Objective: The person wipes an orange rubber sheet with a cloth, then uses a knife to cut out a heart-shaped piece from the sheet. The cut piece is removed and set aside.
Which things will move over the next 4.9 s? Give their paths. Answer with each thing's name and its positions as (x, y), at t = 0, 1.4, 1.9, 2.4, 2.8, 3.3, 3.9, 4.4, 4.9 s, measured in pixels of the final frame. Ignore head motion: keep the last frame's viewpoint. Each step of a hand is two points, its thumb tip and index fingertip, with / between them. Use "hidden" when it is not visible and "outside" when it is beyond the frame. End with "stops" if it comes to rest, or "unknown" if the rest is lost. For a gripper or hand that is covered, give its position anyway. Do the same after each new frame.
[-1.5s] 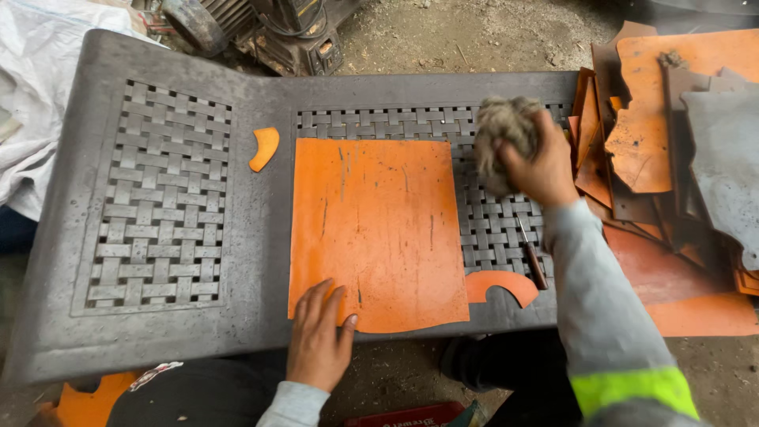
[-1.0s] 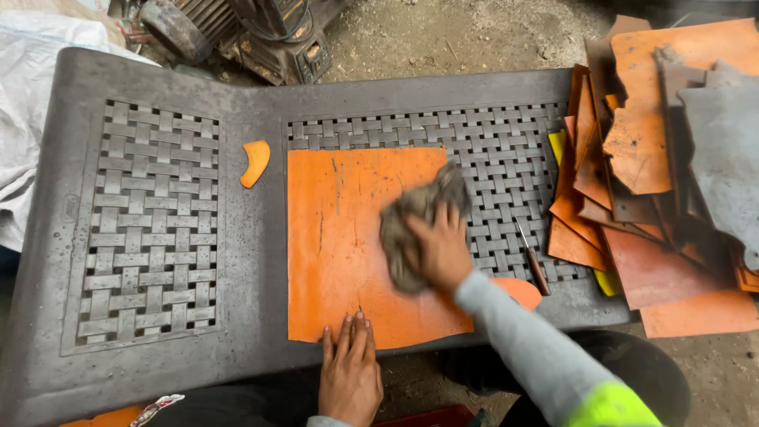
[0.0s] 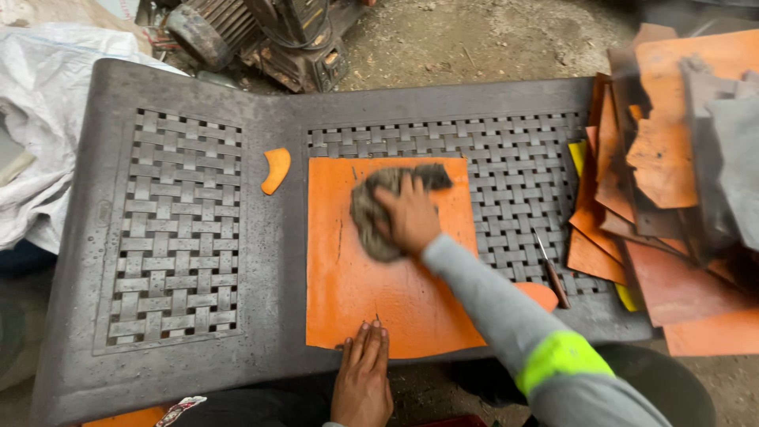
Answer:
large square orange sheet: (391, 256) (391, 256) (390, 289) (395, 295) (391, 267) (391, 264) (393, 272) (386, 303) (378, 286)
dirty gray-brown cloth: (391, 209) (320, 245) (339, 342) (410, 207) (426, 257) (421, 308) (462, 243) (399, 276) (327, 196)
left hand: (377, 370)/(380, 329) (358, 376)/(364, 342) (310, 287)/(314, 268) (341, 286)/(338, 265) (340, 284)/(334, 256) (349, 279)/(336, 250) (345, 306)/(330, 277) (305, 351)/(285, 321) (314, 360)/(294, 329)
right hand: (376, 221)/(376, 192) (316, 280)/(303, 250) (354, 400)/(325, 373) (395, 218)/(399, 187) (422, 282)/(423, 247) (403, 344)/(404, 309) (438, 257)/(439, 225) (390, 315)/(372, 286) (300, 210)/(296, 181)

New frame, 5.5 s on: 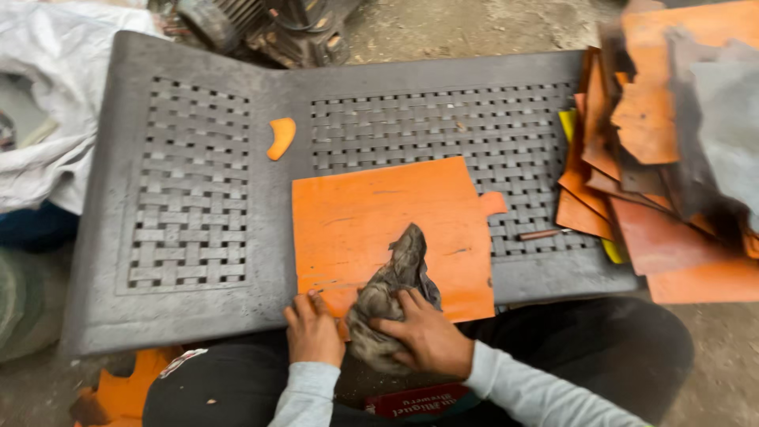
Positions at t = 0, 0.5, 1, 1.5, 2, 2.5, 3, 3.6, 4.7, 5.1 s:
large square orange sheet: (391, 247) (398, 238) (425, 239) (425, 239) (425, 239) (411, 240) (445, 275) (453, 290) (449, 281) (467, 285)
dirty gray-brown cloth: (391, 302) (478, 119) (489, 124) stops
thin knife with brown handle: (544, 234) (534, 242) (523, 249) (574, 218) (609, 214) (504, 238) (525, 268) (541, 260) (438, 302) (467, 301)
curved salmon-orange template: (493, 203) (493, 203) (493, 203) (500, 215) (475, 115) (321, 249) (354, 301) (345, 252) (406, 272) (430, 280)
left hand: (336, 324)/(309, 292) (334, 315)/(308, 285) (399, 264)/(411, 241) (480, 217)/(488, 201) (466, 125)/(465, 99) (321, 250)/(301, 239) (359, 278)/(339, 263) (341, 224)/(337, 211) (345, 253)/(331, 219) (360, 267)/(351, 230)
right hand: (396, 356)/(371, 322) (473, 127)/(484, 93) (536, 255)/(527, 243) (576, 197)/(566, 193) (614, 189)/(580, 198) (503, 229)/(498, 218) (530, 254)/(529, 255) (534, 244)/(529, 239) (405, 333)/(417, 285) (435, 331)/(442, 290)

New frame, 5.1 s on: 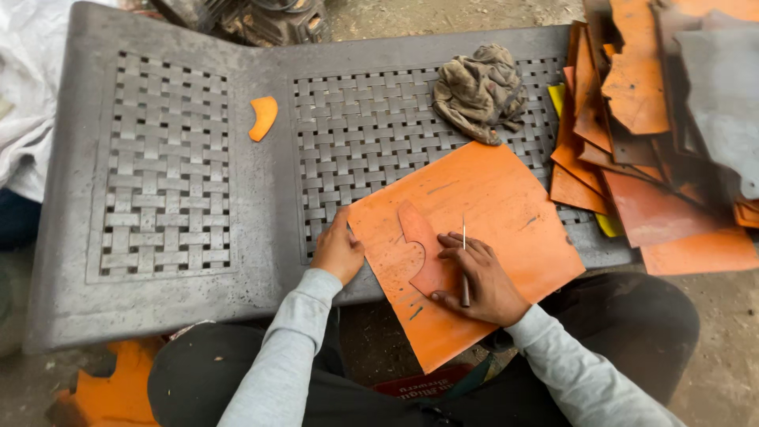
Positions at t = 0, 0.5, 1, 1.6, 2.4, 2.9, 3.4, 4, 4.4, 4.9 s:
thin knife with brown handle: (465, 268) (406, 263) (417, 263) stops
curved salmon-orange template: (427, 247) (383, 241) (384, 245) (383, 246) (385, 251) stops
left hand: (356, 241)/(345, 205) (340, 235)/(346, 204) (342, 237)/(348, 205) (345, 236)/(353, 201) stops
right hand: (434, 297)/(440, 256) (384, 295)/(390, 254) (403, 293)/(395, 259) (396, 295)/(393, 260) (397, 301)/(390, 263) (398, 297)/(392, 264) stops

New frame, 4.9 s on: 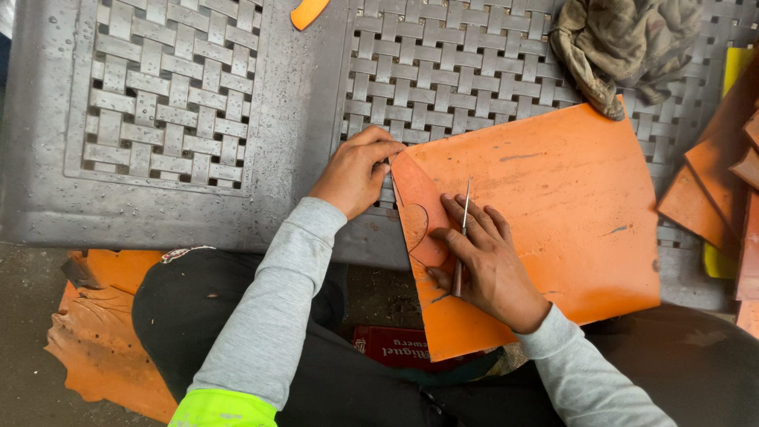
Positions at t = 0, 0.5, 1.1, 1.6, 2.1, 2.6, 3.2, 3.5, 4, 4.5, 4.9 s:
thin knife with brown handle: (461, 240) (461, 241) (462, 238) (459, 240) (488, 236) (463, 161) (450, 145) (460, 164) (498, 223) (488, 303) (463, 335)
left hand: (386, 169)/(402, 149) (387, 172)/(402, 150) (388, 170)/(402, 149) (401, 203)/(400, 152) (435, 267)/(415, 187) (434, 261)/(416, 191) (436, 261)/(419, 189) (437, 262)/(419, 186) (440, 264)/(423, 187) stops
right hand: (429, 270)/(437, 234) (431, 270)/(437, 234) (431, 268)/(436, 233) (431, 270)/(438, 235) (462, 229)/(460, 198) (447, 151)/(445, 152) (435, 144)/(438, 146) (445, 161)/(455, 167) (481, 211)/(482, 229) (474, 286)/(475, 301) (446, 312)/(447, 321)

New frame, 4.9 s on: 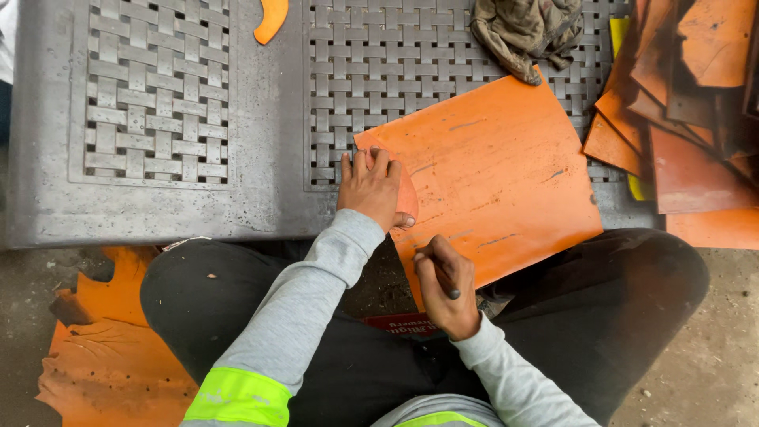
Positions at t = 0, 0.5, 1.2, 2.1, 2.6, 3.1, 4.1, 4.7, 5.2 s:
thin knife with brown handle: (439, 275) (433, 262) (434, 257) (442, 103) (349, 108) (334, 116) (355, 76) (467, 59) (416, 164)
left hand: (409, 226)/(389, 167) (400, 193)/(394, 154) (399, 192)/(393, 158) (422, 167)/(394, 146) (424, 158)/(399, 134) (425, 160)/(399, 138) (422, 171)/(395, 141) (404, 193)/(392, 154) (403, 219)/(368, 142)
right hand: (421, 258)/(424, 266) (417, 249)/(415, 246) (414, 245)/(414, 240) (424, 101)/(435, 87) (340, 125)/(354, 122) (330, 132)/(343, 121) (345, 87)/(360, 90) (445, 61)/(445, 66) (405, 169)/(402, 164)

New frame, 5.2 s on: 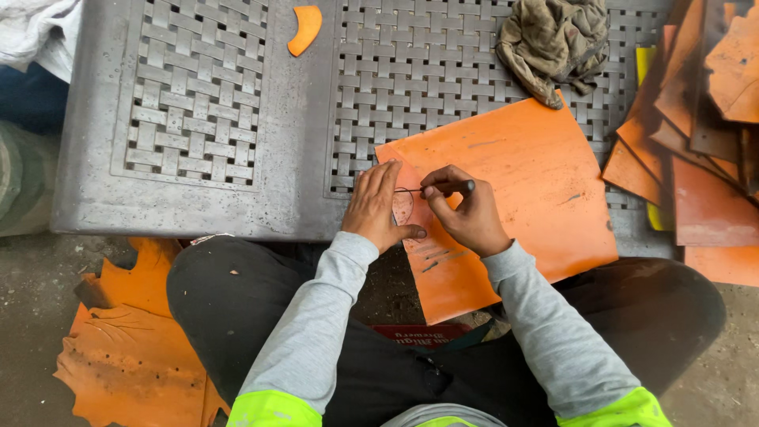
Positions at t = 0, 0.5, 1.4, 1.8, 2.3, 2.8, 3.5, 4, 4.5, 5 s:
large square orange sheet: (498, 206) (498, 206) (498, 206) (498, 206) (498, 206) (482, 205) (471, 210) (470, 211) (466, 215) (479, 231)
thin knife with brown handle: (441, 187) (437, 190) (436, 179) (432, 184) (427, 177) (603, 173) (590, 172) (595, 205) (574, 220) (485, 224)
curved salmon-orange template: (414, 193) (414, 193) (414, 193) (414, 193) (414, 193) (408, 191) (377, 167) (349, 140) (434, 186) (433, 203)
left hand: (423, 238)/(394, 162) (420, 240)/(395, 168) (423, 236)/(399, 165) (425, 237)/(400, 165) (424, 236)/(399, 165) (424, 220)/(399, 193) (391, 208)/(377, 181) (318, 157)/(334, 150) (391, 140)/(397, 112) (375, 188)/(380, 152)
right hand: (430, 192)/(427, 186) (428, 194)/(424, 189) (423, 175)/(433, 188) (424, 183)/(434, 192) (415, 187)/(412, 179) (590, 167)/(590, 155) (573, 185)/(574, 168) (593, 185)/(591, 176) (566, 202)/(566, 192) (478, 258)/(467, 230)

